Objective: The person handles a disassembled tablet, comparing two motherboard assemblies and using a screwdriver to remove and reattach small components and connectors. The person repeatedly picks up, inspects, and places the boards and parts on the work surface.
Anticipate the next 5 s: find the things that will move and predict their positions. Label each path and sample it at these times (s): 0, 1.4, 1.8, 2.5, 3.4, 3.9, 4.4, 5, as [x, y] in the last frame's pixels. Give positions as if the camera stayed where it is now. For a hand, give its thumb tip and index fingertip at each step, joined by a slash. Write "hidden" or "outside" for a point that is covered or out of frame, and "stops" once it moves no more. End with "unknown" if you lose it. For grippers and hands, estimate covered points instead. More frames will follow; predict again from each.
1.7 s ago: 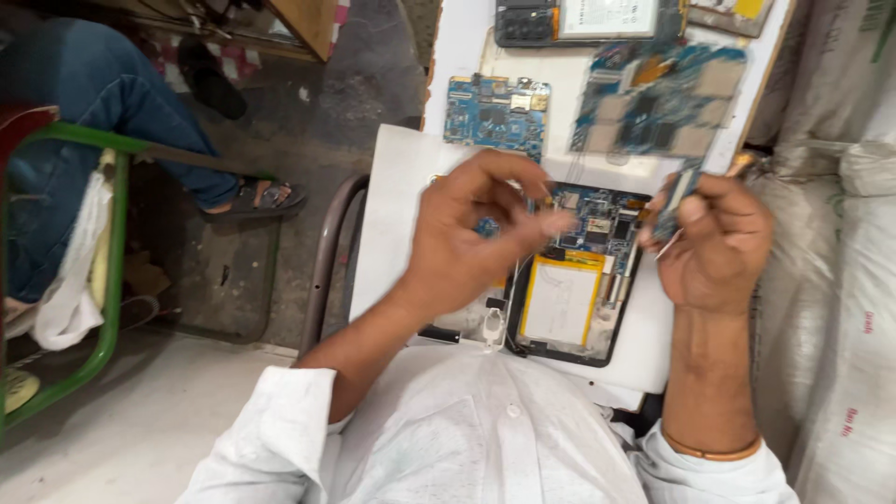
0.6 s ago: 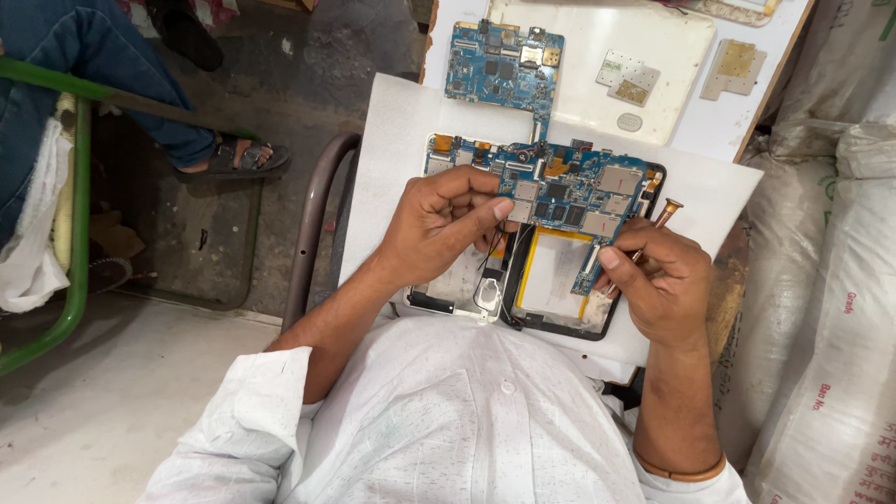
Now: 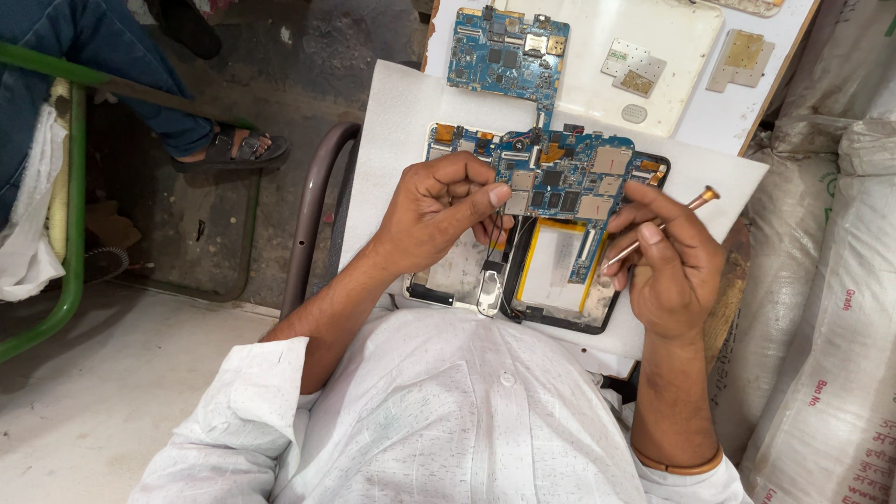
blue L-shaped motherboard with metal shields: [564, 181] [569, 226] [570, 224] [580, 225] [574, 266] stops
copper-colored precision screwdriver: [661, 227] [661, 235] [660, 235] [667, 235] [654, 232] [665, 248] [643, 255] [646, 244]
small camera module with orange flex cable: [554, 150] [552, 197] [551, 195] [556, 194] [566, 227] [578, 239] [578, 247] [582, 250]
left hand: [497, 192]/[499, 200] [532, 210]/[522, 157] [532, 206]/[519, 157] [536, 206]/[534, 154] [532, 228]/[543, 190] [549, 244]/[552, 203] [561, 254]/[568, 244] [561, 243]/[570, 244]
right hand: [651, 228]/[635, 191] [593, 253]/[605, 249] [590, 254]/[602, 250] [609, 244]/[613, 243] [574, 238]/[586, 233] [584, 245]/[596, 238] [564, 259]/[577, 247] [579, 260]/[589, 250]

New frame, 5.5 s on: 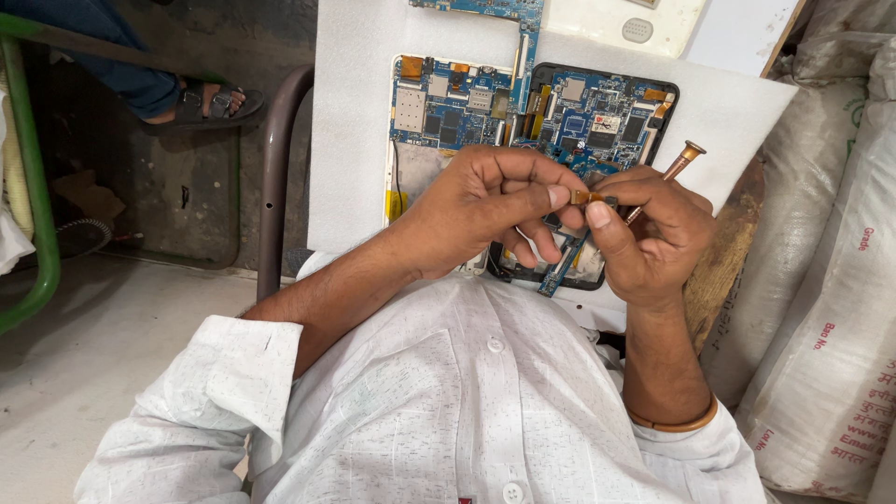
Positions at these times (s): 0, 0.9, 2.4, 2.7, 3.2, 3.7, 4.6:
small camera module with orange flex cable: [585, 199] [567, 195] [578, 177] [577, 186] stops
left hand: [557, 193]/[579, 191] [556, 196]/[552, 203] [554, 174]/[557, 190] [554, 182]/[564, 176] [548, 179]/[555, 186] [550, 176]/[555, 193] [552, 196]/[566, 188]
right hand: [597, 203]/[599, 198] [574, 207]/[583, 196] [573, 203]/[586, 185] [576, 205]/[586, 191] [578, 205]/[587, 192] [592, 198]/[590, 188] [590, 201]/[596, 187]

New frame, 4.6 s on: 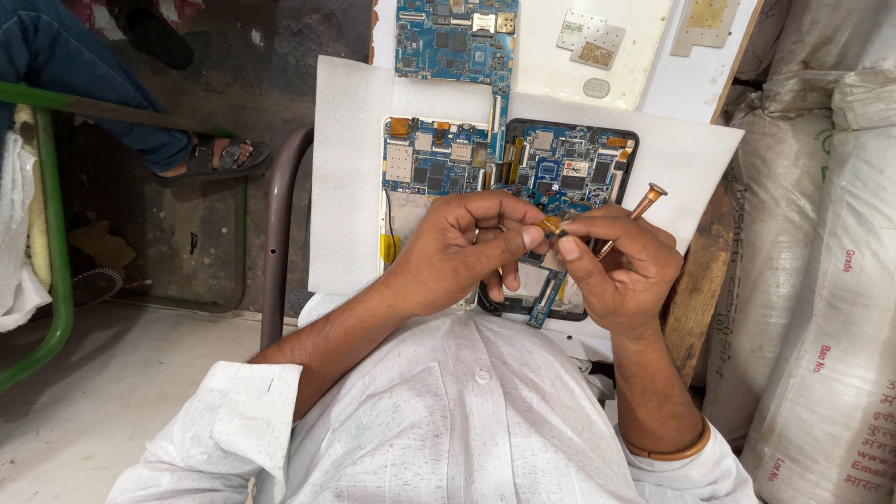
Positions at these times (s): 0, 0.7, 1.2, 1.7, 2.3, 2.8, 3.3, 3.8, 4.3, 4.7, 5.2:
copper-colored precision screwdriver: [637, 213] [634, 214] [620, 218] [633, 214] [631, 213] [632, 214] [644, 227] [648, 195] [646, 168] [627, 219] [589, 219]
small camera module with orange flex cable: [552, 225] [554, 237] [545, 238] [554, 228] [552, 223] [554, 223] [561, 229] [560, 191] [555, 166] [539, 210] [509, 225]
left hand: [529, 236]/[543, 229] [532, 235]/[543, 239] [528, 218]/[540, 230] [541, 250]/[541, 242] [534, 236]/[541, 238] [534, 237]/[541, 235] [526, 235]/[527, 202] [507, 223]/[499, 195] [513, 254]/[495, 204] [497, 259]/[489, 200] [491, 229]/[486, 204]
right hand: [565, 240]/[570, 227] [569, 242]/[569, 230] [557, 250]/[555, 239] [570, 240]/[568, 235] [575, 238]/[565, 235] [577, 237]/[568, 234] [574, 238]/[581, 221] [579, 194]/[584, 182] [571, 176]/[577, 164] [555, 216]/[558, 207] [520, 229]/[522, 223]

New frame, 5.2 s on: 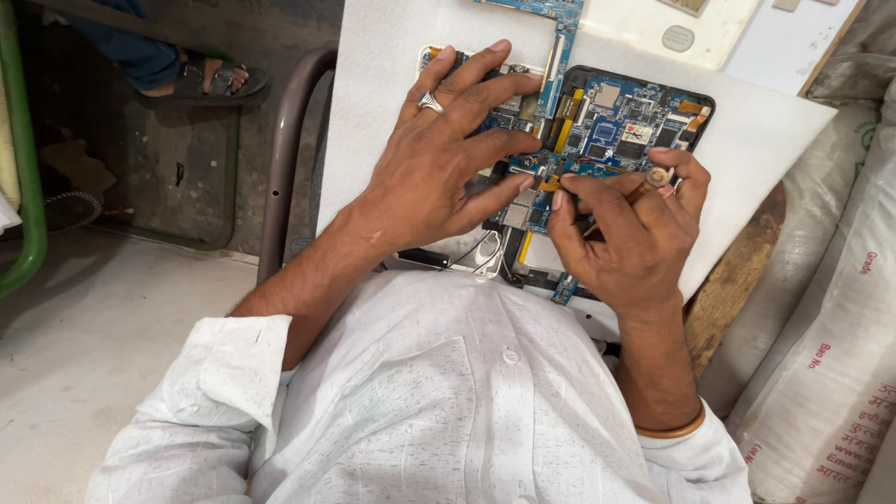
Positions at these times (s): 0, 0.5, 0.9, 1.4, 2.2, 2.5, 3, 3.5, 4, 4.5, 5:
blue L-shaped motherboard with metal shields: [543, 204] [543, 204] [543, 204] [543, 204] [543, 204] [543, 204] [543, 204] [560, 189] [577, 187] [591, 178] [599, 172]
copper-colored precision screwdriver: [647, 186] [651, 186] [652, 183] [650, 181] [675, 191] [674, 193] [672, 198] [671, 177] [709, 208] [704, 192] [701, 183]
small camera module with orange flex cable: [552, 183] [557, 184] [558, 183] [556, 179] [573, 188] [570, 185] [569, 192] [573, 170] [606, 184] [603, 180] [602, 178]
left hand: [529, 186]/[526, 157] [530, 191]/[525, 163] [532, 190]/[525, 163] [534, 188]/[527, 163] [552, 204]/[548, 184] [549, 194]/[543, 195] [547, 186]/[543, 197] [536, 168]/[526, 137] [538, 188]/[530, 162] [558, 188]/[562, 154] [558, 186]/[562, 149]
right hand: [564, 190]/[568, 183] [572, 190]/[576, 184] [572, 189]/[577, 179] [566, 187]/[574, 178] [584, 194]/[593, 182] [581, 194]/[594, 186] [562, 204]/[586, 186] [581, 181]/[597, 177] [609, 190]/[626, 194] [608, 189]/[625, 195] [605, 189]/[623, 187]

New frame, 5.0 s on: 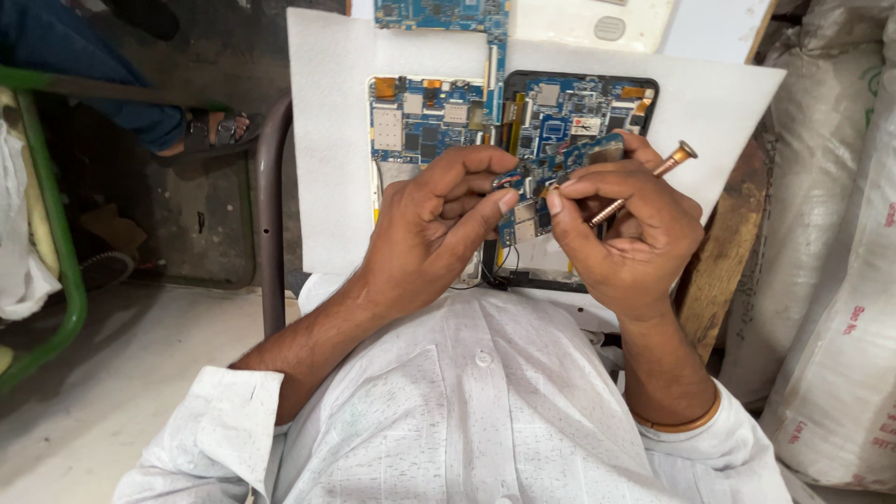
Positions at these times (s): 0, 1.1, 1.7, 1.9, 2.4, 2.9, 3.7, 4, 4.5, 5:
blue L-shaped motherboard with metal shields: [546, 182] [510, 176] [500, 190] [500, 191] [490, 193] [496, 195] [526, 196] [533, 199] [530, 204] [516, 219]
copper-colored precision screwdriver: [647, 178] [641, 171] [627, 150] [622, 136] [612, 131] [616, 124] [610, 114] [596, 117] [594, 127] [597, 148]
small camera module with orange flex cable: [553, 186] [540, 172] [527, 165] [525, 154] [514, 154] [518, 152] [522, 148] [517, 148] [523, 161] [515, 186]
left hand: [507, 201]/[509, 165] [481, 164]/[491, 128] [486, 168]/[497, 126] [483, 165]/[492, 125] [480, 161]/[487, 119] [484, 168]/[487, 126] [491, 167]/[495, 126] [488, 162]/[493, 125] [493, 169]/[496, 126] [484, 182]/[496, 144]
right hand: [559, 196]/[574, 192] [543, 173]/[560, 177] [537, 166]/[552, 161] [532, 159]/[546, 154] [524, 155]/[535, 146] [528, 155]/[541, 141] [529, 149]/[543, 140] [524, 151]/[535, 146] [527, 178]/[527, 143] [522, 199]/[519, 179]

